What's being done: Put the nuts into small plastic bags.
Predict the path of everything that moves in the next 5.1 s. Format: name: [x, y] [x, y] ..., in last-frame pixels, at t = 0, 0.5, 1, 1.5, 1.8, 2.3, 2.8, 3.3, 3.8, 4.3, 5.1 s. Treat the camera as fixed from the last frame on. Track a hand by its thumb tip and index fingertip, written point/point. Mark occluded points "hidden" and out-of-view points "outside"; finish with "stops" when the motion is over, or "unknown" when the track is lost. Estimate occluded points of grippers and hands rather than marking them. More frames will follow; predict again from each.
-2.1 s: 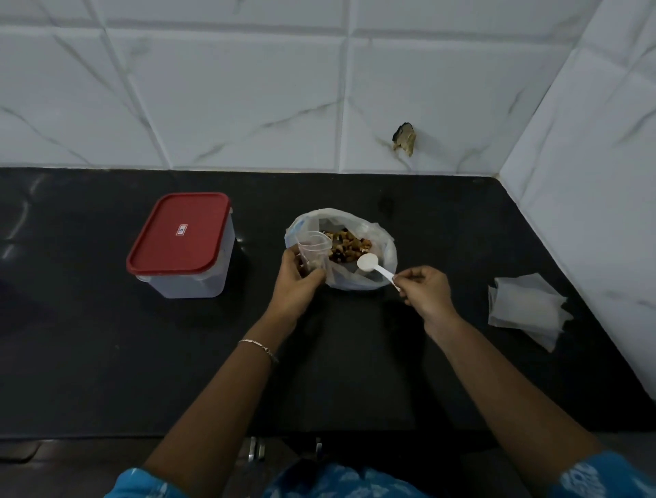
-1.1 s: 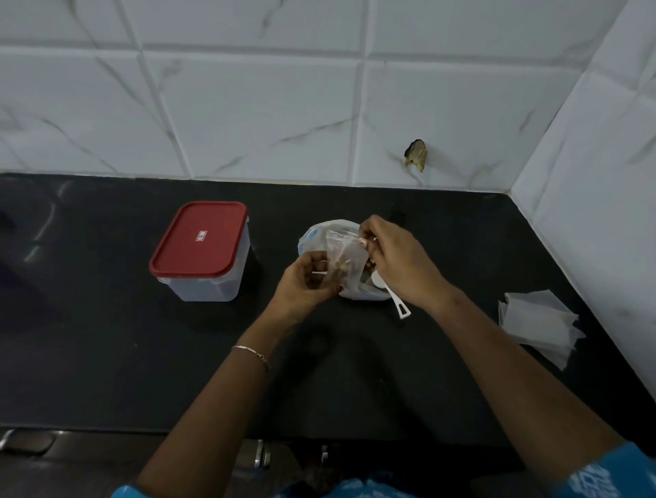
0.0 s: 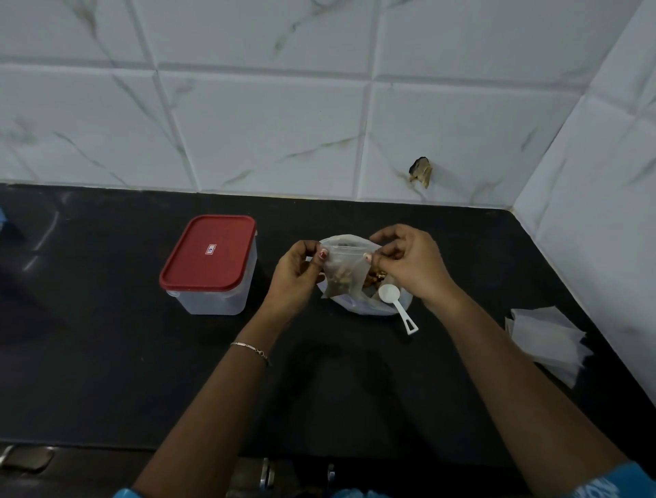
small clear zip bag: [344, 272] [351, 274] [358, 276] [357, 278] [352, 277] [334, 284] [258, 327] [229, 331] stops
left hand: [324, 251]/[328, 249] [333, 259]/[334, 257] [343, 257]/[347, 255] [349, 257]/[355, 254] [348, 259]/[351, 257] [326, 267]/[321, 267] [236, 314]/[243, 312] [215, 324]/[199, 312] [307, 294]/[295, 278] [455, 331]/[461, 318] [474, 343]/[477, 328]
right hand: [366, 255]/[370, 240] [370, 249]/[369, 249] [376, 253]/[374, 253] [362, 258]/[358, 255] [357, 258]/[354, 256] [349, 262]/[348, 263] [274, 303]/[277, 302] [244, 338]/[253, 316] [342, 305]/[344, 288] [517, 346]/[543, 324] [521, 346]/[530, 350]

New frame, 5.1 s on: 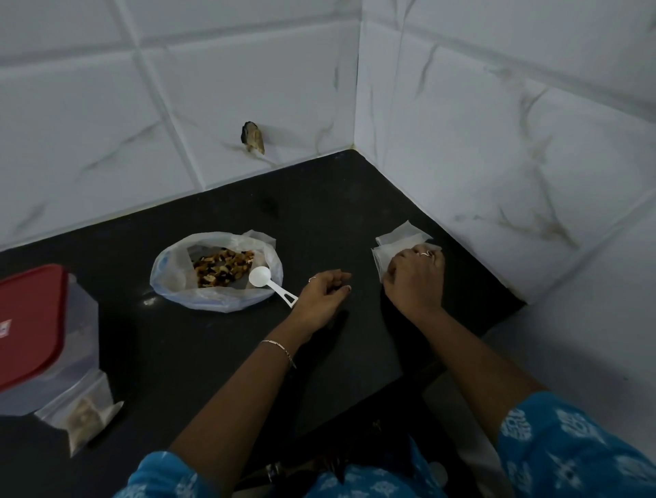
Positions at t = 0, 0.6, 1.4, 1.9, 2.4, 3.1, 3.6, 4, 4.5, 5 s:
white plastic measuring spoon: [271, 284] [271, 284] [271, 284] [271, 284] [271, 284] [271, 284] [272, 285] [265, 271] [238, 255] [246, 264]
small clear zip bag: [398, 257] [293, 219] [185, 282] [193, 294] [183, 298] [200, 302] [189, 316] [177, 315] [164, 301] [170, 296]
left hand: [349, 287]/[349, 271] [284, 228]/[286, 226] [183, 293]/[187, 295] [166, 291]/[166, 298] [217, 313]/[183, 264] [222, 308]/[196, 279] [209, 305]/[173, 278] [190, 306]/[162, 292] [177, 288]/[157, 280] [179, 285]/[161, 275]
right hand: [388, 270]/[395, 270] [296, 242]/[297, 235] [189, 283]/[187, 290] [207, 280]/[205, 277] [203, 289]/[187, 297] [214, 283]/[216, 283] [287, 297]/[294, 291] [280, 277]/[278, 271] [243, 268]/[236, 261] [248, 267]/[247, 266]

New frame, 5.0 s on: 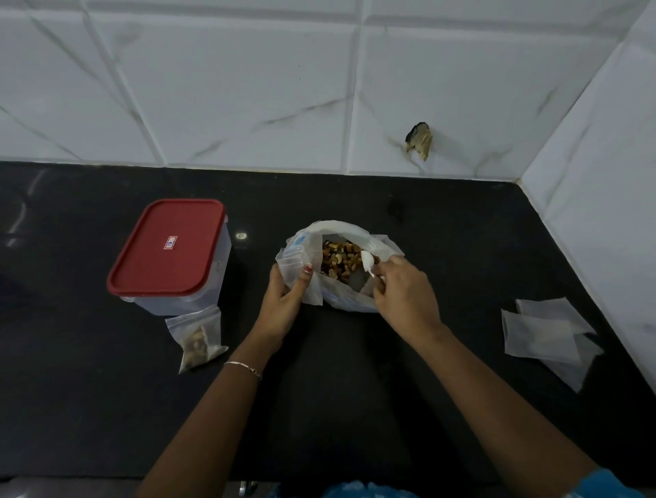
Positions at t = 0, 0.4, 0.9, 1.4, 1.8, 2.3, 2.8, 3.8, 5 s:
white plastic measuring spoon: [373, 271] [350, 281] [332, 285] [344, 289] [351, 285] [369, 259] [363, 248] [367, 270] [354, 268]
small clear zip bag: [297, 272] [304, 275] [305, 273] [318, 273] [285, 279] [314, 272] [330, 258] [298, 289] [314, 301]
left hand: [311, 267]/[295, 248] [316, 270]/[304, 251] [319, 269]/[310, 251] [329, 271]/[322, 257] [297, 275]/[282, 262] [335, 276]/[315, 249] [350, 265]/[334, 238] [319, 286]/[293, 260] [331, 302]/[320, 280]
right hand: [375, 275]/[373, 273] [355, 287]/[350, 279] [340, 303]/[334, 302] [350, 294]/[345, 287] [362, 294]/[356, 287] [387, 267]/[381, 261] [386, 241]/[371, 235] [395, 268]/[383, 258] [372, 275]/[358, 256]

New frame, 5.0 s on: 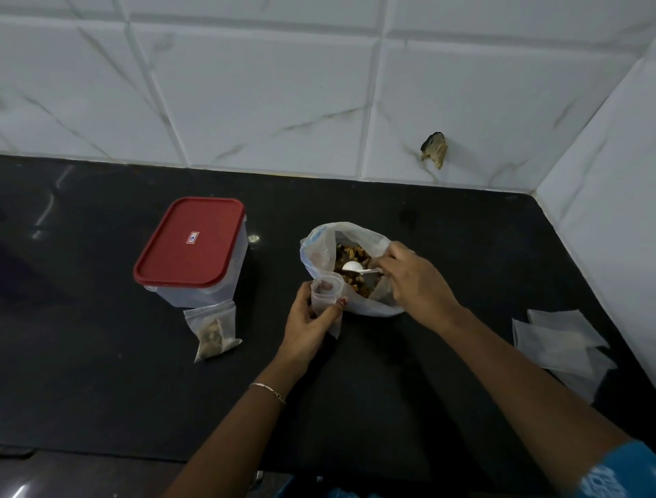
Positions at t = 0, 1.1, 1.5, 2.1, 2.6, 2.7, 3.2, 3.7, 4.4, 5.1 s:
white plastic measuring spoon: [366, 270] [363, 293] [363, 288] [371, 252] [373, 240] [372, 241] [368, 234] [400, 261] [389, 321] [389, 321]
small clear zip bag: [327, 300] [337, 302] [340, 305] [323, 279] [343, 251] [344, 251] [348, 253] [330, 267] [331, 299] [345, 265]
left hand: [343, 301]/[333, 280] [353, 307]/[347, 282] [356, 311]/[350, 288] [340, 280]/[329, 258] [365, 256]/[359, 241] [365, 254]/[359, 240] [365, 254]/[357, 235] [349, 266]/[340, 251] [353, 296]/[336, 274] [352, 313]/[345, 277]
right hand: [384, 278]/[371, 259] [378, 305]/[370, 291] [375, 301]/[367, 293] [392, 265]/[380, 258] [401, 240]/[385, 234] [397, 235]/[379, 226] [393, 253]/[383, 228] [423, 275]/[419, 268] [353, 286]/[351, 267] [367, 246]/[364, 242]

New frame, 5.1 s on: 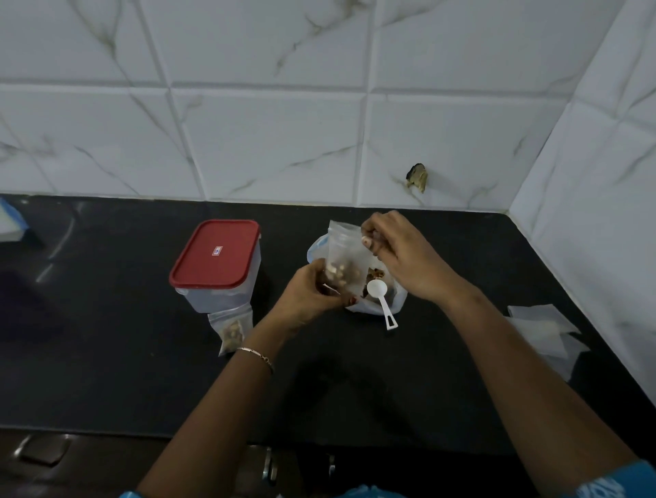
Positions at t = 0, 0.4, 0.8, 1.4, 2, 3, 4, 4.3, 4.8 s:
small clear zip bag: [347, 258] [347, 261] [348, 260] [351, 261] [368, 268] [291, 312] [246, 337] stops
left hand: [354, 299]/[348, 270] [330, 248]/[335, 242] [329, 240]/[332, 239] [331, 240]/[337, 239] [355, 244]/[361, 243] [275, 296]/[276, 296] [297, 290]/[289, 272] [416, 310]/[413, 291] [472, 351]/[466, 323]
right hand: [364, 239]/[361, 237] [361, 242]/[360, 239] [371, 238]/[374, 239] [371, 240]/[372, 243] [377, 248]/[378, 246] [301, 289]/[306, 288] [334, 289]/[329, 284] [448, 303]/[454, 288] [492, 332]/[510, 336]

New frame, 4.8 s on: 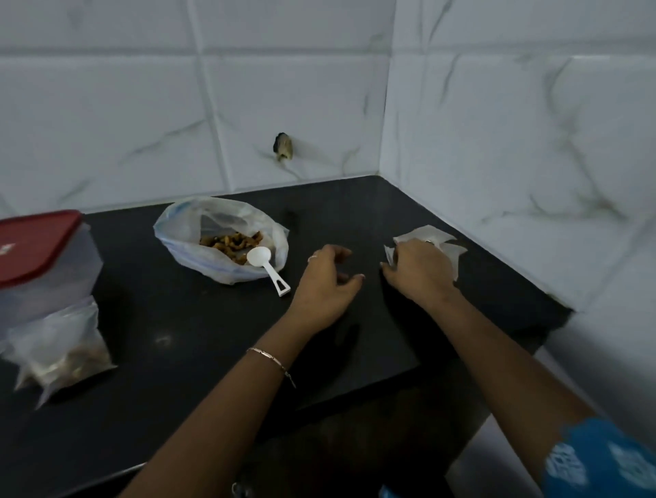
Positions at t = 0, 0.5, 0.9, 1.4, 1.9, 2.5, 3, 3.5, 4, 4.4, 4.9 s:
white plastic measuring spoon: [268, 267] [268, 267] [268, 267] [268, 267] hidden hidden [266, 269] [257, 238] [254, 217] [251, 234] [243, 240]
small clear zip bag: [410, 254] [318, 271] [262, 315] [232, 319] [235, 322] [199, 298] [195, 270] [185, 267] [191, 261] [192, 268] [194, 267]
left hand: [362, 274]/[351, 249] [306, 283]/[304, 291] [255, 286]/[264, 290] [204, 302]/[205, 313] [231, 312]/[221, 323] [233, 301]/[208, 259] [219, 260]/[191, 246] [206, 259]/[170, 238] [213, 256]/[180, 237] [213, 265]/[184, 244] [214, 269]/[186, 247]
right hand: [383, 259]/[400, 259] [328, 268]/[330, 271] [260, 300]/[260, 301] [260, 303]/[254, 294] [246, 293]/[241, 284] [211, 290]/[214, 283] [268, 260]/[285, 265] [265, 236]/[266, 237] [262, 228]/[260, 218] [259, 232]/[249, 226] [254, 234]/[239, 228]

